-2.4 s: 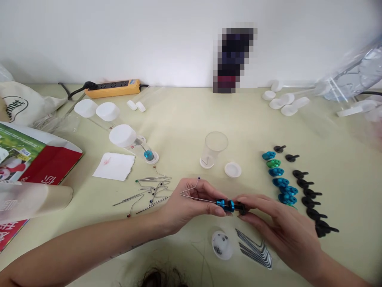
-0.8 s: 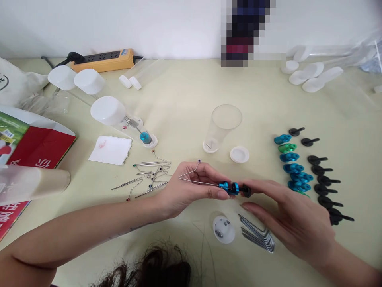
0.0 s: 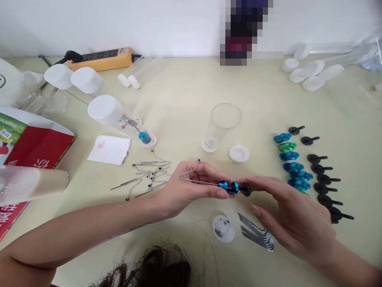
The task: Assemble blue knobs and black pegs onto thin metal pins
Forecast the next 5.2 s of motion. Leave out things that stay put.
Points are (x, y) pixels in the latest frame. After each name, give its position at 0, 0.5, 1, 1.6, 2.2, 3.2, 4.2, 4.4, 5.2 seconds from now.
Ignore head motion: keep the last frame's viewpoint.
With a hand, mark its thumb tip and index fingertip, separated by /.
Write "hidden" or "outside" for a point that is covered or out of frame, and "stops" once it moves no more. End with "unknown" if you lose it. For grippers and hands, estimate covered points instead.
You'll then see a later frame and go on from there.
blue knob assembly with metal pins and black peg: (230, 187) (229, 187) (233, 192) (233, 193) (233, 193) (231, 191) (232, 194) (231, 192) (231, 191)
left hand: (229, 198)/(229, 182) (230, 200)/(228, 183) (238, 206)/(233, 189) (239, 207)/(232, 189) (236, 206)/(231, 188) (233, 204)/(232, 188) (235, 209)/(231, 190) (234, 208)/(230, 188) (233, 208)/(229, 188)
right hand: (252, 202)/(245, 183) (254, 203)/(247, 180) (255, 201)/(244, 193) (255, 200)/(242, 195) (252, 200)/(244, 191) (250, 198)/(245, 192) (255, 199)/(243, 201) (252, 197)/(244, 198) (249, 197)/(242, 193)

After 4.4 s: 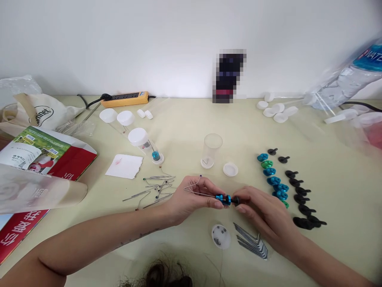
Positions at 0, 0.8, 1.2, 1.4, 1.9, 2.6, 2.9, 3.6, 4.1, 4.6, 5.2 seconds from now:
right hand: (240, 203)/(235, 204) (238, 203)/(232, 200) (238, 203)/(231, 200) (240, 202)/(233, 205) (252, 203)/(233, 192) (254, 204)/(233, 188) (254, 205)/(234, 189) (253, 203)/(234, 188) (251, 203)/(233, 189) (248, 191)/(247, 197) (259, 187)/(259, 195)

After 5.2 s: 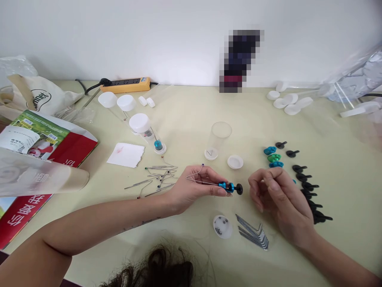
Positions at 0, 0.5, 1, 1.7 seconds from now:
right hand: (268, 180)/(266, 189) (261, 175)/(260, 185) (258, 175)/(258, 183) (257, 173)/(257, 182)

